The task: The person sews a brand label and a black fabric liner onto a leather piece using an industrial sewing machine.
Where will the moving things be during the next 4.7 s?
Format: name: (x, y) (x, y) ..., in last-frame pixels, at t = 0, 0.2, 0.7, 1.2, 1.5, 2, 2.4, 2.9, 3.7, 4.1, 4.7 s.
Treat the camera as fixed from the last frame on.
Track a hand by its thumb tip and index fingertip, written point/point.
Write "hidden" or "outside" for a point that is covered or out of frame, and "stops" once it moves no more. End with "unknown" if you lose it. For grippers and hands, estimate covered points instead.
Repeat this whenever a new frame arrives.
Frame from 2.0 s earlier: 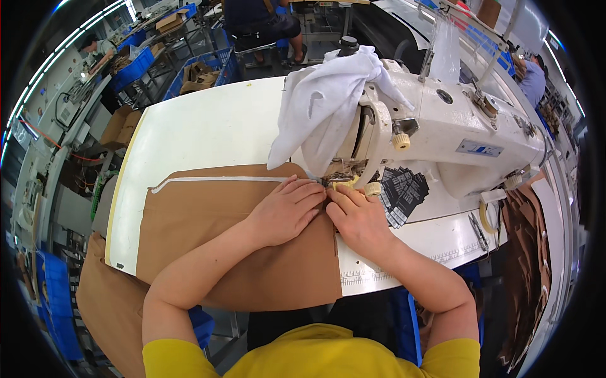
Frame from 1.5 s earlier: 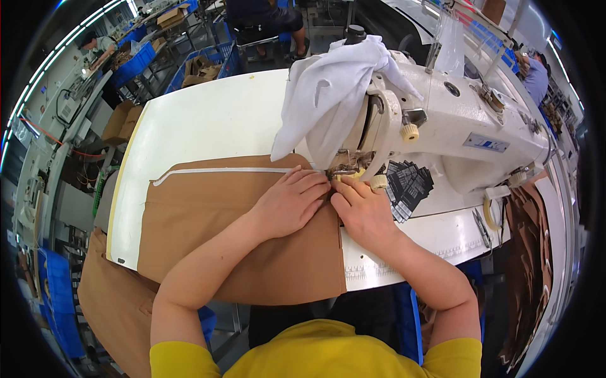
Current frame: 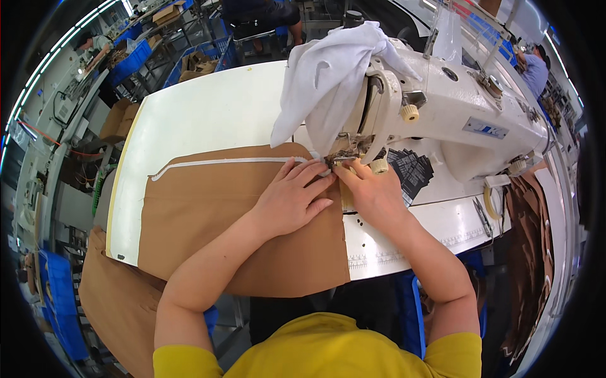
brown fabric panel with white trim: (242, 219) (244, 219) (245, 217) (244, 218) (244, 218) (247, 215) (250, 214) (250, 218) (252, 221) (258, 223) (269, 229)
left hand: (327, 203)/(332, 177) (325, 202)/(331, 175) (325, 200)/(331, 173) (325, 202)/(331, 176) (325, 203)/(330, 177) (325, 199)/(330, 174) (324, 197)/(330, 172) (319, 198)/(330, 179) (320, 214)/(321, 191) (308, 210)/(306, 197) (300, 194)/(303, 185)
right hand: (351, 182)/(341, 168) (352, 183)/(341, 169) (379, 148)/(382, 147) (381, 143)/(384, 146) (382, 143)/(385, 146) (349, 175)/(358, 177) (347, 187)/(355, 187) (339, 298)/(342, 292) (288, 304)/(296, 298) (316, 281)/(325, 274) (346, 256)/(355, 252)

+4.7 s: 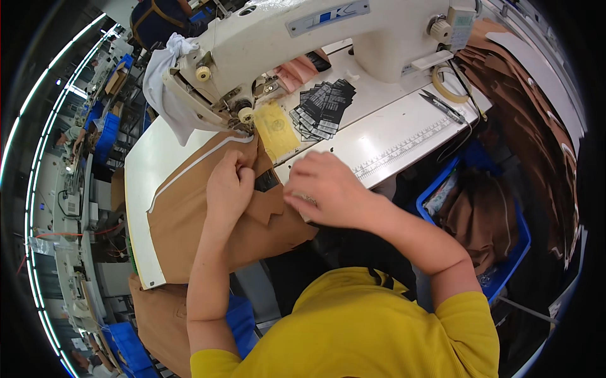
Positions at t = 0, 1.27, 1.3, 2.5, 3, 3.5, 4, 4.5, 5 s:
left hand: (242, 169)/(242, 161) (253, 156)/(253, 153) (253, 156)/(253, 153) (257, 157)/(259, 156) (257, 160)/(259, 157) (257, 159)/(260, 155) (259, 158)/(260, 153) (263, 171)/(265, 158) (267, 175)/(268, 159)
right hand: (292, 204)/(297, 197) (282, 166)/(271, 159) (282, 166)/(271, 160) unknown

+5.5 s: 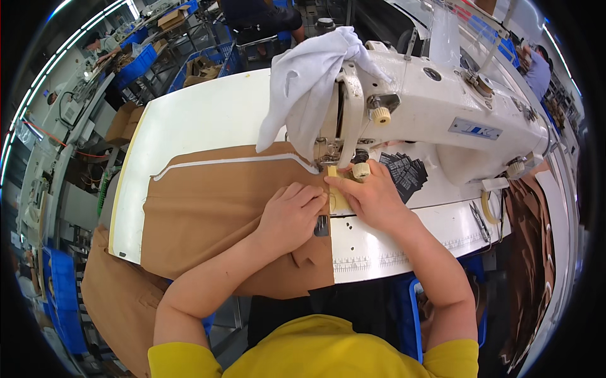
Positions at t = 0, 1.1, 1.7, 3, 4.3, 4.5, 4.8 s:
brown fabric panel with white trim: (240, 217) (240, 209) (244, 207) (249, 220) (256, 225) stops
left hand: (314, 212)/(324, 198) (315, 190)/(322, 178) (313, 189)/(322, 180) (293, 269)/(307, 254) (317, 297)/(323, 294) stops
right hand: (345, 193)/(331, 181) (344, 185)/(335, 175) (344, 184)/(343, 179) (307, 276)/(298, 291) (322, 299)/(318, 292) stops

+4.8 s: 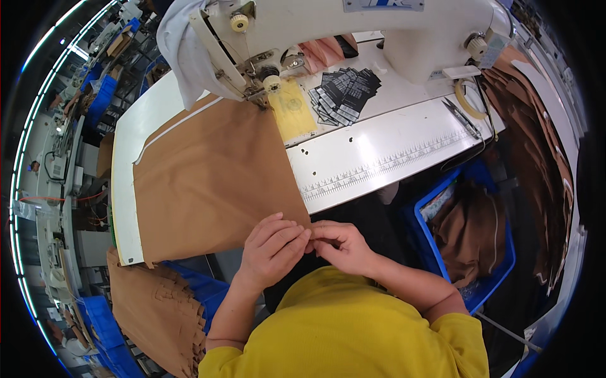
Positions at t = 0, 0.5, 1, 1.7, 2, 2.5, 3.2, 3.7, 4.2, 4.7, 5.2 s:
brown fabric panel with white trim: (218, 180) (207, 179) (205, 177) (206, 177) (203, 178) (204, 175) (204, 171) (203, 166) (198, 149) (194, 142) (194, 144)
left hand: (302, 240)/(308, 234) (300, 232)/(299, 215) (223, 191)/(211, 188) (294, 238)/(296, 226) (300, 234)/(299, 215) (308, 246)/(301, 229) (296, 226)/(300, 198) (286, 195)/(295, 176) (275, 168)/(286, 151) (274, 180)/(282, 159) (275, 166)/(277, 160)
right hand: (311, 244)/(303, 235) (317, 233)/(307, 226) (318, 236)/(307, 227) (317, 232)/(308, 226) (316, 221)/(309, 214) (298, 145)/(281, 134) (297, 134)/(279, 124) (294, 134)/(278, 119) (294, 136)/(281, 121) (304, 154)/(300, 150) (302, 164)/(296, 160)

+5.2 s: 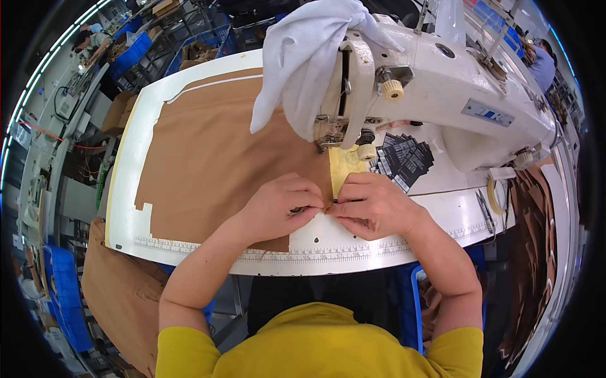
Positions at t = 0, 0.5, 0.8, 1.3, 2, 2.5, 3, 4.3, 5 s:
brown fabric panel with white trim: (233, 159) (232, 159) (234, 159) (236, 160) (232, 160) (229, 144) (226, 135) (212, 133) (202, 215)
left hand: (312, 211)/(317, 207) (313, 212)/(315, 208) (315, 211)/(319, 205) (316, 211)/(323, 206) (315, 240)/(327, 216) (317, 225)/(326, 193) (311, 191)/(316, 168) (289, 146)/(292, 135) (232, 185)/(211, 168)
right hand: (342, 219)/(339, 215) (345, 219)/(342, 213) (341, 221)/(336, 214) (339, 222)/(334, 214) (342, 209)/(337, 194) (339, 197)/(336, 183) (334, 186)/(334, 169) (362, 167)/(364, 165) unknown

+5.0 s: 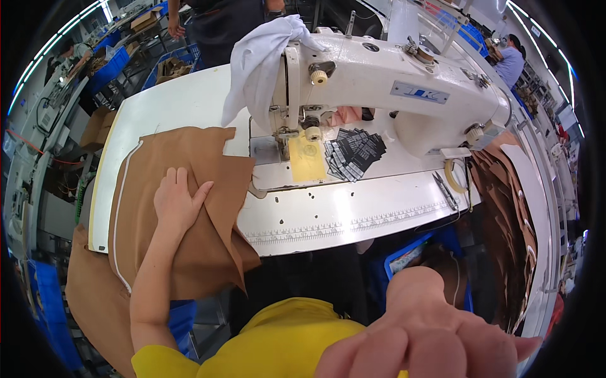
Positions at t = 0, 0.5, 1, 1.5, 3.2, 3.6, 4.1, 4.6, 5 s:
brown fabric panel with white trim: (180, 213) (189, 210) (194, 213) (202, 217) (210, 211) (210, 209) (210, 208) (208, 208) (205, 209)
left hand: (206, 183)/(187, 170) (250, 166)/(249, 150) (262, 168)/(251, 161) (276, 176)/(266, 173) (286, 178)/(278, 174) stops
right hand: (522, 337)/outside (495, 354)/outside (482, 347)/outside (396, 300)/(326, 304) (292, 173)/(290, 177) (294, 176)/(291, 178) (296, 179)/(292, 177) stops

